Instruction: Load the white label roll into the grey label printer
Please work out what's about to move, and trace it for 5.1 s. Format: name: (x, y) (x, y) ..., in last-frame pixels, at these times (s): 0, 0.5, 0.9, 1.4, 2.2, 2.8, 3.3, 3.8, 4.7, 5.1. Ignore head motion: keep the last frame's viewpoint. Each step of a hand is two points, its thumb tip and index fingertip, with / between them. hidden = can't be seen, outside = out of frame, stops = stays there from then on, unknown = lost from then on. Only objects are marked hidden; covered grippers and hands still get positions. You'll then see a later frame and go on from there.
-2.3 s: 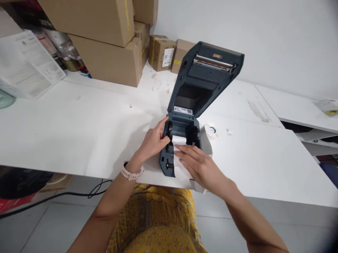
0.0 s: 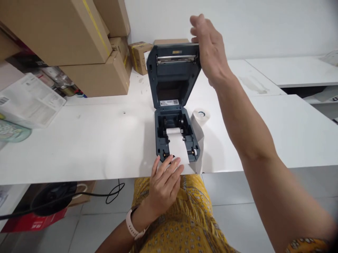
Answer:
grey label printer lid: (173, 74) (173, 73) (176, 100) (176, 129) (177, 128) (176, 129) (176, 128) (180, 101) (173, 71) (173, 71)
left hand: (176, 175)/(184, 167) (171, 163)/(176, 157) (169, 163)/(176, 161) (164, 160)/(156, 144) (177, 166)/(181, 180) (181, 168)/(187, 181) (165, 158)/(152, 138) (150, 124)/(143, 112) (166, 129)/(156, 114) (161, 131)/(155, 113)
right hand: (202, 14)/(191, 23) (209, 13)/(181, 47) (201, 94)/(184, 88) (191, 157)/(183, 143) (191, 155)/(183, 146) (188, 152)/(182, 142) (178, 154)/(178, 141) (206, 123)/(212, 91) (175, 105)/(169, 106) (174, 125)/(168, 128)

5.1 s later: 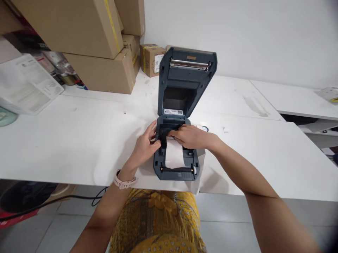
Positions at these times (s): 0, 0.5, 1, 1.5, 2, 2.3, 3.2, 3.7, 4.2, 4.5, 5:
grey label printer lid: (185, 81) (185, 81) (185, 81) (185, 81) (185, 81) (185, 81) (185, 81) (185, 81) (185, 81) (189, 95) (177, 143)
small narrow white paper roll: (173, 141) (180, 140) (218, 145) stops
large wide white label roll: (203, 129) (203, 129) (203, 129) (203, 129) (213, 125) (174, 136) stops
left hand: (160, 141)/(157, 120) (160, 141)/(158, 122) (160, 140)/(158, 125) (160, 140)/(159, 124) (160, 141)/(159, 123) (160, 140)/(158, 122) (159, 141)/(158, 122) (169, 151)/(167, 131) (177, 190)/(182, 170) (170, 194)/(180, 186) (166, 158)/(150, 138)
right hand: (176, 136)/(169, 137) (188, 146)/(175, 132) (218, 150)/(215, 142) (205, 140)/(202, 122) (211, 137)/(197, 121) (173, 149)/(169, 130) (169, 153)/(162, 133) (167, 198)/(169, 166) (241, 68)/(231, 50) (244, 90)/(208, 78) (192, 164)/(197, 150)

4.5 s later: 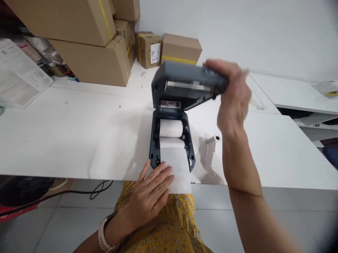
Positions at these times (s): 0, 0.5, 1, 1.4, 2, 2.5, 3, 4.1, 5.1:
grey label printer lid: (185, 85) (174, 136) (173, 138) (173, 135) (173, 139) (173, 139) (174, 138) (178, 70) (178, 70)
large wide white label roll: (171, 129) (171, 129) (171, 129) (171, 129) (171, 129) (171, 129) (171, 129) (171, 129) (206, 115)
left hand: (166, 186)/(175, 178) (162, 152)/(146, 131) (164, 151)/(152, 131) (169, 185)/(166, 199) (172, 185)/(166, 204) (166, 173)/(146, 144) (164, 168)/(146, 139) (155, 134)/(153, 121) (154, 135)/(158, 124)
right hand: (242, 77)/(205, 65) (188, 157)/(193, 143) (187, 158)/(194, 137) (189, 158)/(194, 135) (184, 160)/(183, 145) (173, 160)/(172, 152) unknown

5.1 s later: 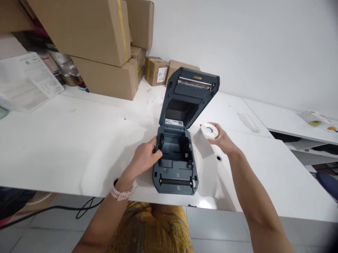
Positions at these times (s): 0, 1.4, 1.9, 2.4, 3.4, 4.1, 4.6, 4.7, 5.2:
grey label printer lid: (187, 97) (187, 97) (187, 97) (187, 97) (187, 97) (187, 97) (187, 97) (187, 97) (191, 151)
small narrow white paper roll: (218, 160) (180, 153) (173, 154) stops
left hand: (158, 151)/(162, 140) (160, 151)/(162, 138) (164, 150)/(159, 134) (161, 150)/(163, 135) (164, 151)/(161, 134) (166, 150)/(161, 134) (168, 149)/(159, 132) (171, 157)/(165, 137) (182, 251)/(195, 244)
right hand: (203, 140)/(206, 125) (189, 160)/(179, 153) (175, 155)/(167, 153) (179, 183)/(167, 172) (177, 195)/(167, 186) (180, 199)/(168, 188) (233, 138)/(224, 122) (246, 96)/(229, 85) (217, 150)/(195, 144)

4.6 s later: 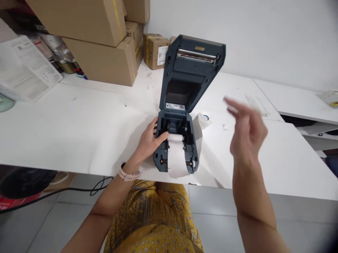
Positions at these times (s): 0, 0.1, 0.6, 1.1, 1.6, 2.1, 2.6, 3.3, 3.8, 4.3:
grey label printer lid: (190, 73) (190, 73) (189, 130) (178, 141) (179, 140) (180, 140) (179, 137) (188, 126) (188, 76) (188, 76)
left hand: (168, 133)/(159, 117) (171, 140)/(165, 121) (180, 217)/(192, 212) (172, 151)/(158, 131) (159, 171)/(154, 164) (181, 175)/(177, 195) (143, 161)/(152, 161) (143, 132)/(151, 132) (170, 131)/(162, 110) (161, 135)/(161, 109)
right hand: (235, 115)/(225, 99) (254, 66)/(235, 56) (215, 127)/(193, 123) (197, 170)/(182, 156) (196, 166)/(180, 155) (195, 166)/(182, 155) (182, 153)/(179, 156) (215, 157)/(225, 119) (206, 80)/(219, 50) (172, 136)/(166, 135)

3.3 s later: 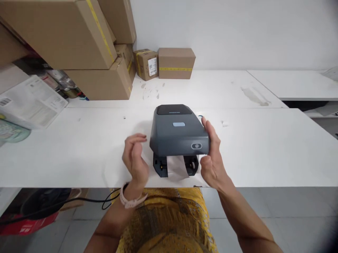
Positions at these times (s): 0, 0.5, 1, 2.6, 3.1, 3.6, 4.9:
grey label printer lid: (178, 130) (172, 84) stops
small narrow white paper roll: (174, 143) (174, 143) (171, 141) (217, 139) stops
large wide white label roll: (201, 119) (201, 119) (201, 119) hidden (171, 135) (174, 135) (174, 135)
left hand: (138, 141)/(146, 140) (166, 136)/(158, 117) (159, 141)/(156, 117) (159, 141)/(158, 118) (160, 141)/(157, 118) (159, 141)/(159, 119) (178, 165)/(179, 144)
right hand: (205, 156)/(209, 119) (186, 87)/(191, 60) (169, 140)/(165, 140) unknown

